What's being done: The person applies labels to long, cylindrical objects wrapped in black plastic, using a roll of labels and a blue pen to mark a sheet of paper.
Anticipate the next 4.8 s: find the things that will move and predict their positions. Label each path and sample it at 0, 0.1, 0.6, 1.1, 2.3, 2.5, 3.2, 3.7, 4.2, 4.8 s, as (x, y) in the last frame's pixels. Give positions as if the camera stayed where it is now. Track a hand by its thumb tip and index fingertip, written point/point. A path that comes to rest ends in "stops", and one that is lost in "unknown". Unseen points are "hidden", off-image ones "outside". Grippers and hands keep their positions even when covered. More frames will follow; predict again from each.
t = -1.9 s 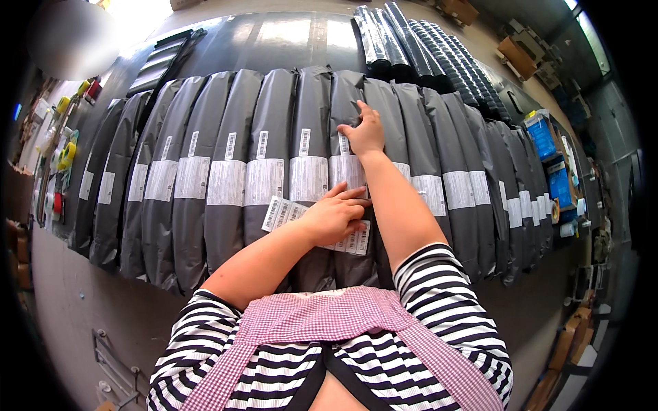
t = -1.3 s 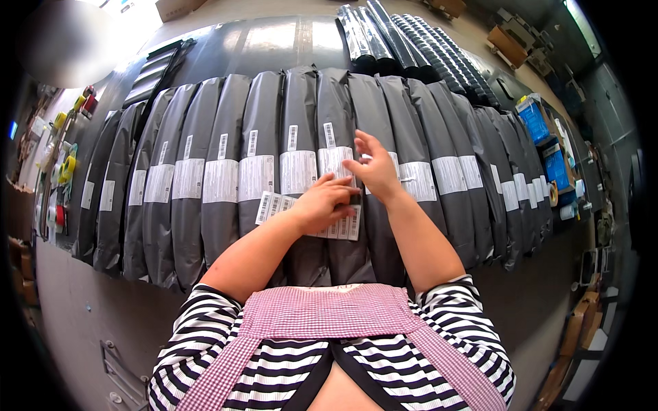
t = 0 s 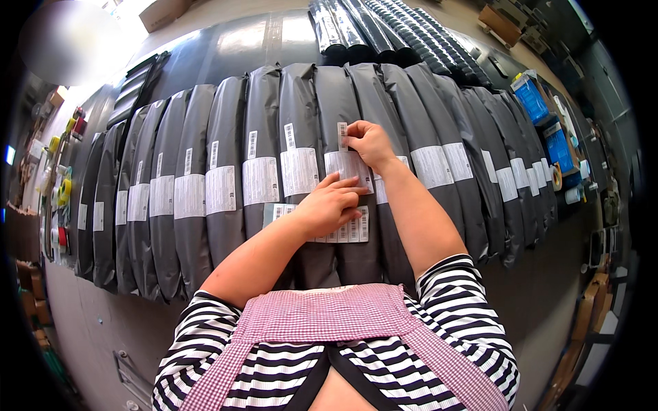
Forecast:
sheet of barcode labels: (317, 223) (315, 223) (317, 223) (314, 223) (339, 211) (363, 224) (361, 227) (362, 228) (387, 208) (400, 203)
small barcode sticker: hidden hidden hidden hidden (405, 180) (387, 143) (370, 144) (371, 143) (385, 143) (385, 143)
small barcode sticker: hidden hidden hidden hidden hidden hidden hidden hidden (432, 189) (440, 143)
left hand: (359, 214)/(347, 211) (358, 214)/(345, 212) (356, 216)/(347, 212) (354, 215)/(351, 208) (373, 194)/(360, 194) (404, 218)/(395, 212) (403, 224)/(394, 221) (402, 224)/(396, 219) (420, 193)/(406, 193) (435, 190)/(426, 185)
right hand: (342, 139)/(343, 135) (342, 140)/(342, 136) (338, 150)/(341, 139) (334, 127)/(347, 110) (402, 174)/(403, 174) (388, 145)/(388, 140) (371, 155)/(373, 140) (369, 153)/(377, 128) (423, 201)/(424, 189) (431, 144)/(430, 143)

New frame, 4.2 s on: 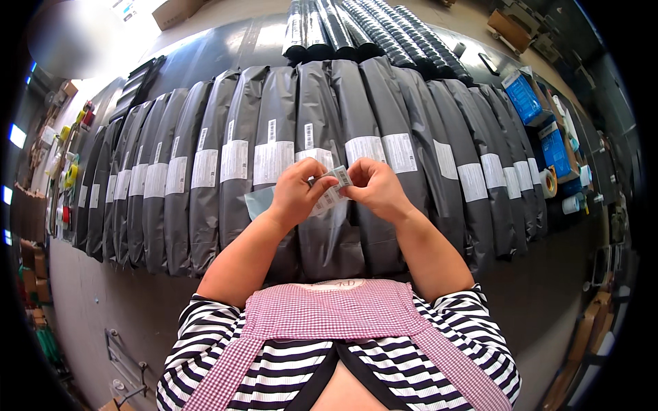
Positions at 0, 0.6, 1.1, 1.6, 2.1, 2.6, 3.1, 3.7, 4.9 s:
sheet of barcode labels: (298, 196) (322, 194) (340, 204) (335, 202) (344, 203) (353, 194) (371, 202) (375, 204) (376, 205)
small barcode sticker: (342, 178) (367, 131) (355, 126) stops
small barcode sticker: hidden hidden hidden hidden hidden (410, 185) (399, 120) (387, 123) (389, 122)
left hand: (333, 182)/(321, 183) (363, 182)/(355, 177) (377, 204)/(371, 199) (377, 205)/(370, 201) (380, 196)/(373, 193) (393, 188)/(383, 180) (414, 192)/(408, 180) (422, 198)/(417, 189) (421, 190)/(415, 182)
right hand: (340, 191)/(344, 179) (363, 134)/(364, 134) (355, 129)/(356, 125) (350, 121)/(359, 98) (370, 151)/(381, 122) (402, 193)/(404, 190) (396, 124)/(397, 121) (387, 127)/(388, 124) (418, 157)/(419, 133)

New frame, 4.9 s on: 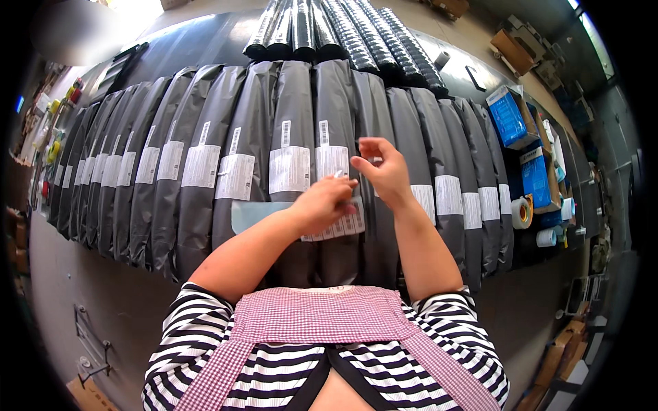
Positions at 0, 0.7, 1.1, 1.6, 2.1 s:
sheet of barcode labels: (298, 220) (332, 215) (320, 227) (320, 226) hidden
small barcode sticker: hidden (394, 179) (380, 142) (376, 144) (373, 146)
left hand: (351, 210)/(346, 200) (374, 192)/(363, 189) (375, 221)/(368, 214) (375, 221)/(366, 214) unknown
right hand: (350, 173)/(359, 146) (395, 178)/(396, 175) (380, 146)/(383, 140) (376, 150)/(379, 144) (375, 140)/(388, 126)

